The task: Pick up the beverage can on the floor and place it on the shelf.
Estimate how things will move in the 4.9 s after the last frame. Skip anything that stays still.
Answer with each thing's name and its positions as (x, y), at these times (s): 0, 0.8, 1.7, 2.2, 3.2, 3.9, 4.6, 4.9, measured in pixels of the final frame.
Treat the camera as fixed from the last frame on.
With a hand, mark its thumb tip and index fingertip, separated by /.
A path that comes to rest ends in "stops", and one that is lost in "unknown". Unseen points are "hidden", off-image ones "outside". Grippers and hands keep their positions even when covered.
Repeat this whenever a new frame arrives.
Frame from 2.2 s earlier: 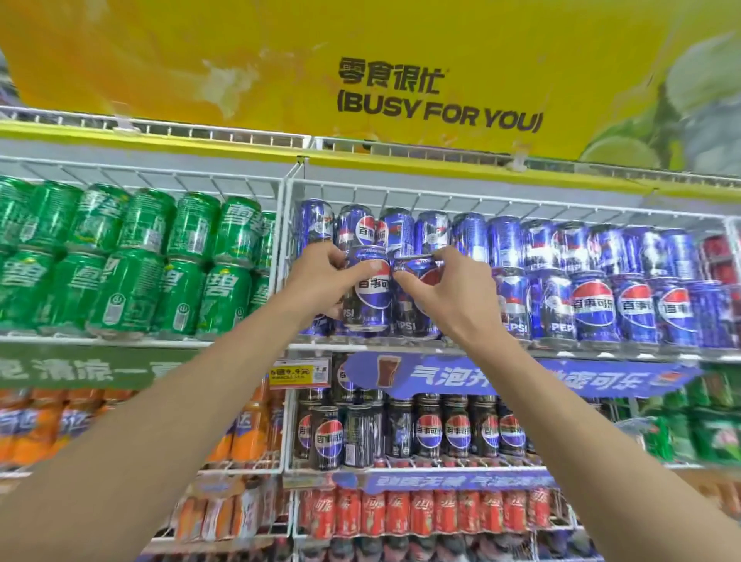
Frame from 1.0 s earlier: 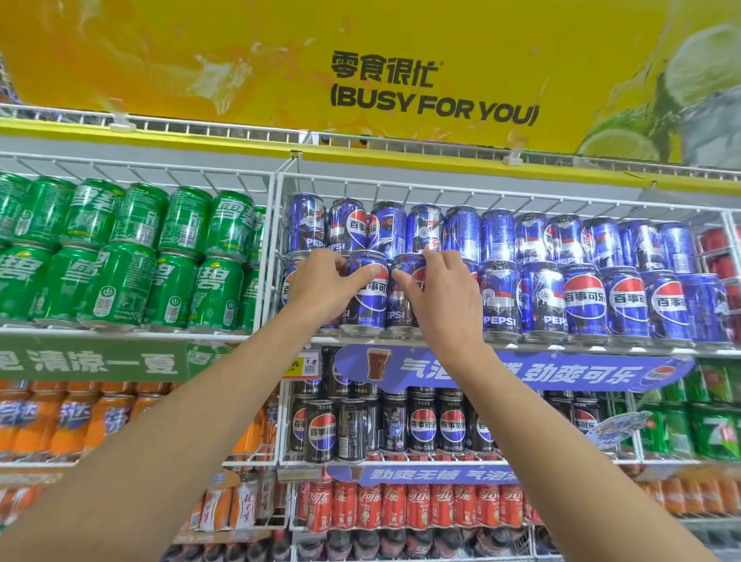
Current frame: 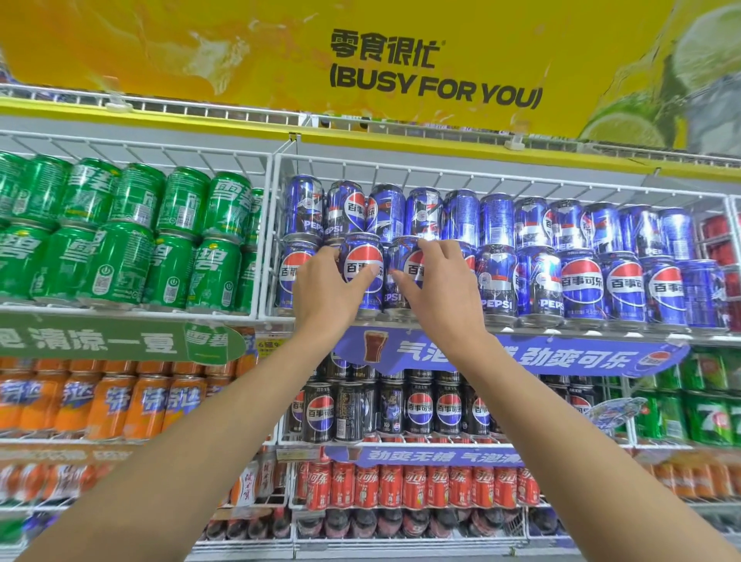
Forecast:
left hand: (379, 259)/(343, 260) (377, 273)/(350, 271) (381, 277)/(356, 278) (377, 279)/(352, 280) (358, 282)/(324, 290) (284, 364)/(271, 325) outside outside
right hand: (398, 268)/(420, 251) (400, 274)/(422, 238) (400, 276)/(420, 234) (403, 278)/(422, 233) (416, 289)/(421, 243) (281, 375)/(300, 338) outside outside

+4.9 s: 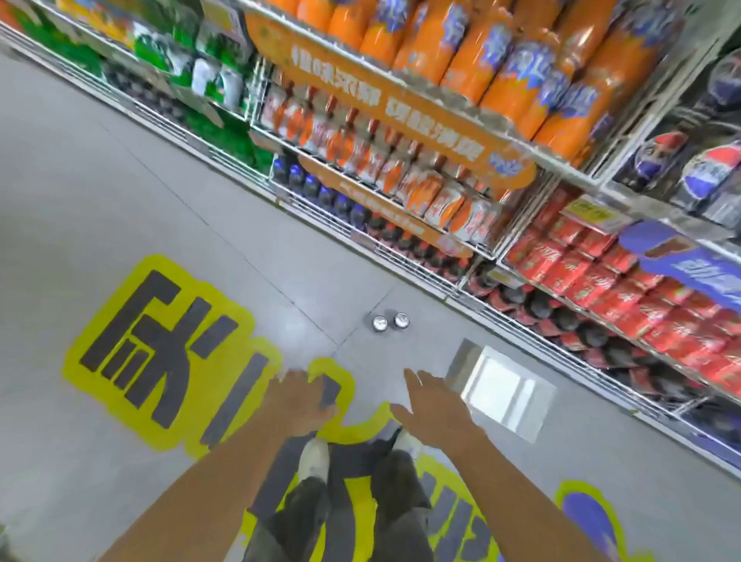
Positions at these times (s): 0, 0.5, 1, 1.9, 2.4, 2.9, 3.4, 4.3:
blue Pepsi can: (379, 324) (379, 324) (379, 324) (386, 320) (448, 300) outside hidden hidden
blue Pepsi can: (399, 321) (399, 321) (399, 321) (403, 319) (469, 332) outside hidden hidden
left hand: (339, 403)/(314, 383) (388, 360)/(369, 350) (379, 340)/(367, 323) (391, 329)/(382, 313) (447, 313)/(449, 280) outside unknown
right hand: (393, 401)/(409, 366) (402, 369)/(416, 353) (399, 340)/(413, 322) (398, 327)/(405, 318) (464, 339)/(472, 323) outside unknown

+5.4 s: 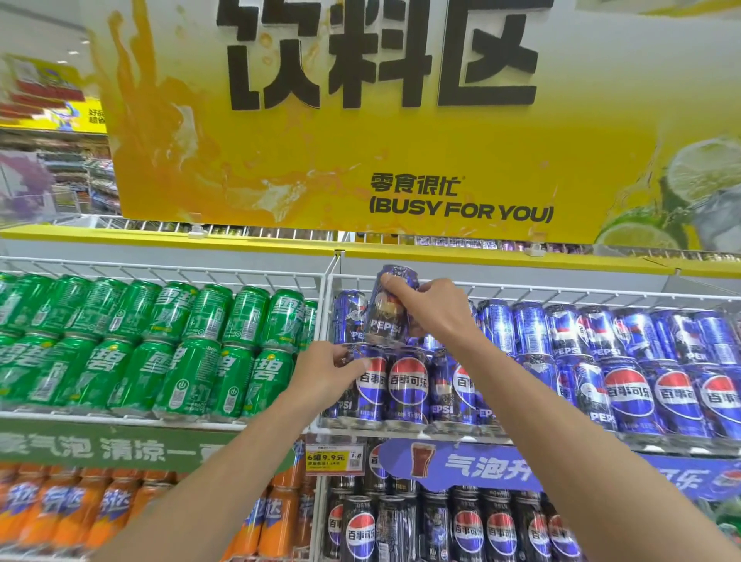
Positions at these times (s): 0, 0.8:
blue Pepsi can: (391, 307) (373, 314)
left hand: (376, 356)/(362, 363) (371, 359)/(359, 379)
right hand: (384, 276)/(410, 318) (357, 287)/(398, 313)

